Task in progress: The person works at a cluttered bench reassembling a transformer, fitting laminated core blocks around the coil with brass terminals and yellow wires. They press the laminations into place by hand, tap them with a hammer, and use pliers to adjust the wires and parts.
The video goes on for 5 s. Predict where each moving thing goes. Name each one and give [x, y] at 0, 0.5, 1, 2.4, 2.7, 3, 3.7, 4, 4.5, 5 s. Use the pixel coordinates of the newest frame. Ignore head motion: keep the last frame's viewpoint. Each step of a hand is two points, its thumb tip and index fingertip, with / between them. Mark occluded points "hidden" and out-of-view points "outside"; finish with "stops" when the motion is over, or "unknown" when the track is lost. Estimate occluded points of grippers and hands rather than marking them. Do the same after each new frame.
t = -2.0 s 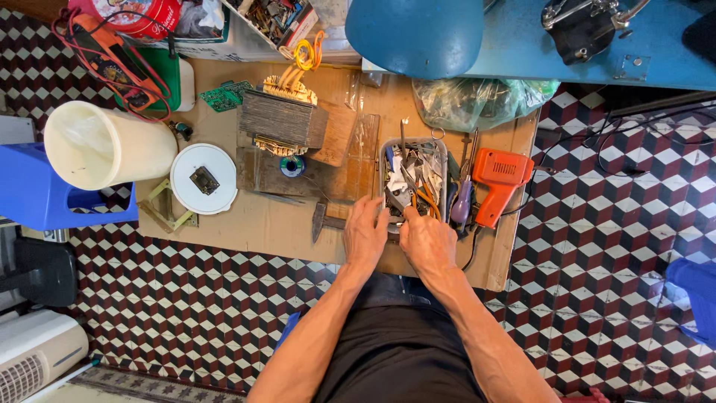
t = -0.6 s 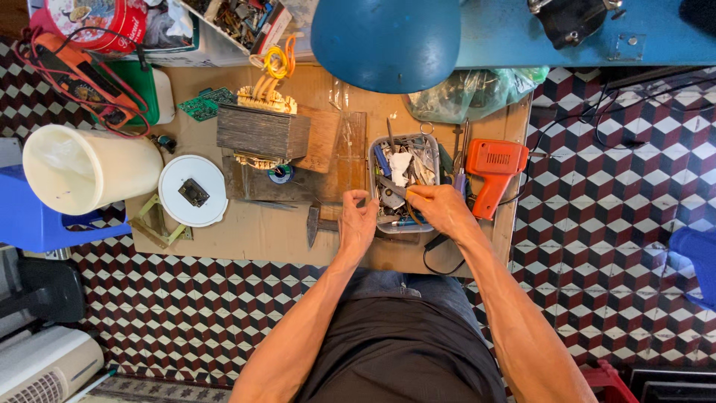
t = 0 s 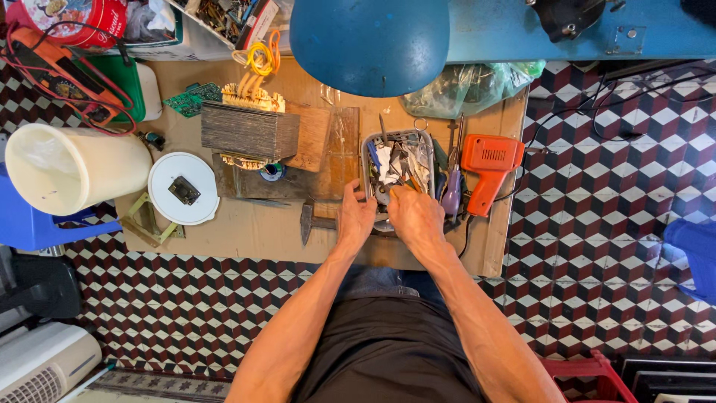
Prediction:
orange utility knife: [401, 197] [403, 199] [410, 215] [395, 188] stops
thin dark metal lamination strip: hidden hidden hidden [287, 215] [281, 190] [250, 164] [273, 129] [267, 137] hidden hidden
left hand: [377, 189]/[359, 166] [379, 183]/[364, 161] [371, 181]/[365, 177] [249, 216]/[258, 210] [205, 193]/[200, 165] [221, 176]/[217, 159] [248, 129]/[245, 115] [241, 139]/[241, 125] [235, 142]/[235, 129] [240, 147]/[239, 129]
right hand: [389, 190]/[392, 193] [403, 202]/[403, 192] [405, 217]/[402, 206] [321, 227]/[320, 224] [311, 209]/[309, 199] [281, 182]/[282, 165] [283, 155]/[305, 135] [275, 166]/[297, 143] [269, 171]/[290, 152] [271, 172]/[293, 149]

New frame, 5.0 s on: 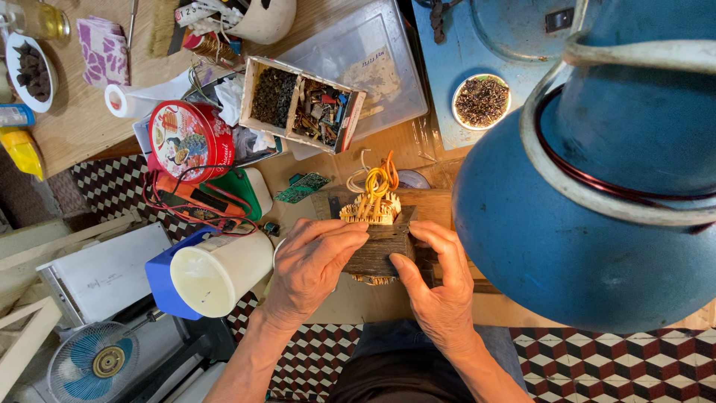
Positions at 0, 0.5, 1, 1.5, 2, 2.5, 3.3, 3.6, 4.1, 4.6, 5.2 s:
transformer with laminated core and yellow wires: [376, 249] [376, 249] [376, 249] [376, 249] [376, 249] [373, 223] [380, 229] [369, 233] [356, 232] [343, 234] [361, 221]
hammer with dark wooden handle: [481, 287] [481, 287] [481, 287] [481, 287] [481, 287] [481, 287] [481, 287] [475, 295] [452, 294] [366, 242] [394, 254]
left hand: [361, 246]/[358, 232] [354, 249]/[360, 233] [353, 258]/[365, 235] [354, 245]/[370, 224] [349, 229]/[317, 195] [357, 189]/[354, 169] [358, 184]/[368, 167] [361, 209]/[353, 157] [354, 214]/[351, 147] [343, 220]/[349, 149] [355, 215]/[357, 152]
right hand: [395, 259]/[415, 230] [393, 259]/[414, 230] [395, 257]/[414, 227] [397, 252]/[414, 216] [411, 205]/[424, 193] [409, 182]/[433, 177] [473, 298]/[468, 272] [467, 281]/[462, 267] [456, 297]/[479, 253] [384, 237]/[383, 194] [411, 257]/[415, 208]

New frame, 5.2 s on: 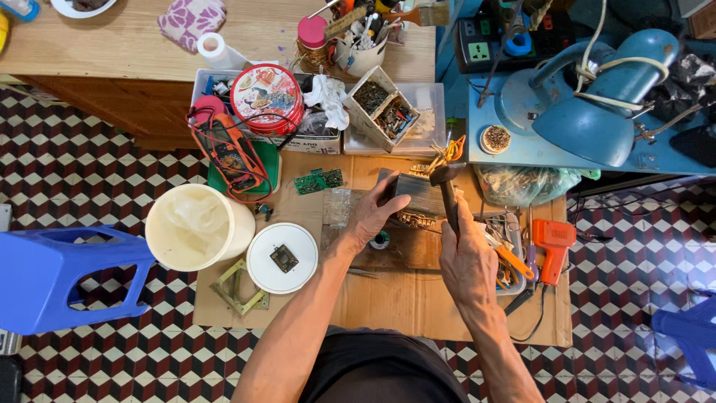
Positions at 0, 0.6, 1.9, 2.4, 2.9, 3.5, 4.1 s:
hammer with dark wooden handle: [451, 209] [436, 205] [475, 257] [467, 260] [464, 261] [466, 257] [465, 217]
right hand: [446, 225]/[458, 194] [432, 217]/[443, 193] [480, 235]/[471, 227] [466, 239]/[458, 226] [464, 239]/[454, 229] [469, 236]/[458, 226] [460, 233]/[475, 206]

